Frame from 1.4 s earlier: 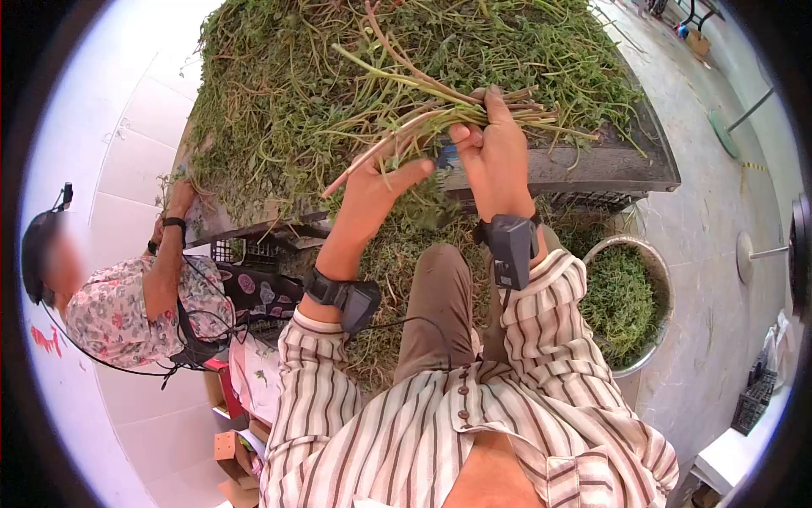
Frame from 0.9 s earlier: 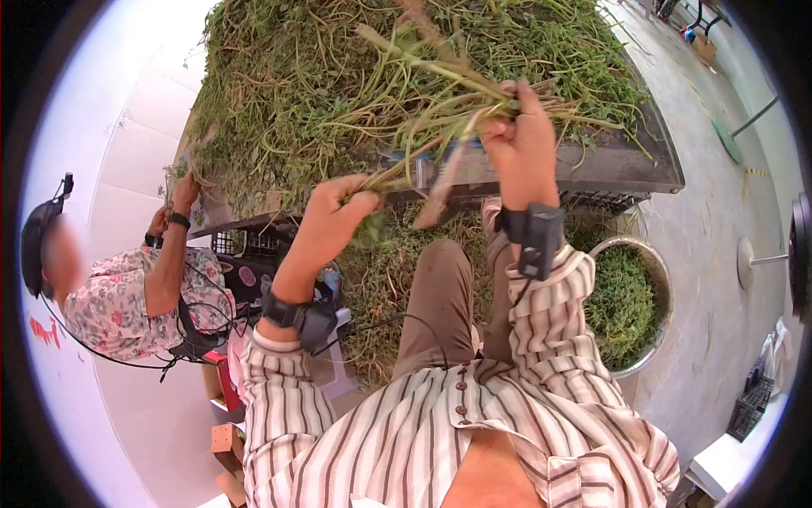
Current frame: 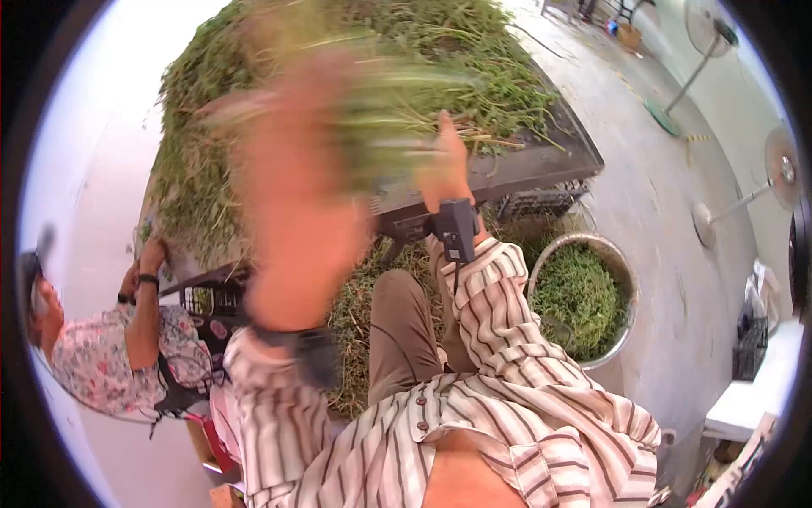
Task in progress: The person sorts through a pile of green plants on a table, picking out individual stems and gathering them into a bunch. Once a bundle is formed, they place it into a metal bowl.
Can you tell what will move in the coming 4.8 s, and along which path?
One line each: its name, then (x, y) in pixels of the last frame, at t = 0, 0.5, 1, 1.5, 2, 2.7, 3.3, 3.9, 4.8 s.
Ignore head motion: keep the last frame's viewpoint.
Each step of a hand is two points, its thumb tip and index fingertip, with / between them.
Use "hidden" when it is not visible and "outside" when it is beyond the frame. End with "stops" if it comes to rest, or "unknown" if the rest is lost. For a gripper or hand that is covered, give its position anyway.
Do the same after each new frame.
bunch of green plant stems: (425, 130) (424, 124) (389, 142) (422, 126) (402, 134) (429, 125) (629, 261) hidden hidden
left hand: (385, 155)/(358, 79) (391, 211)/(395, 195) (377, 168)/(363, 135) (330, 205)/(334, 202) (276, 162)/(274, 148) (278, 175)/(267, 160) (306, 176)/(294, 163) (299, 182)/(291, 166) (295, 187)/(288, 170)
right hand: (447, 115)/(433, 123) (446, 114)/(434, 122) (413, 123)/(400, 134) (444, 110)/(430, 120) (425, 111)/(415, 119) (451, 108)/(441, 115) (648, 253)/(639, 258) (592, 195)/(588, 196) (551, 141)/(563, 155)

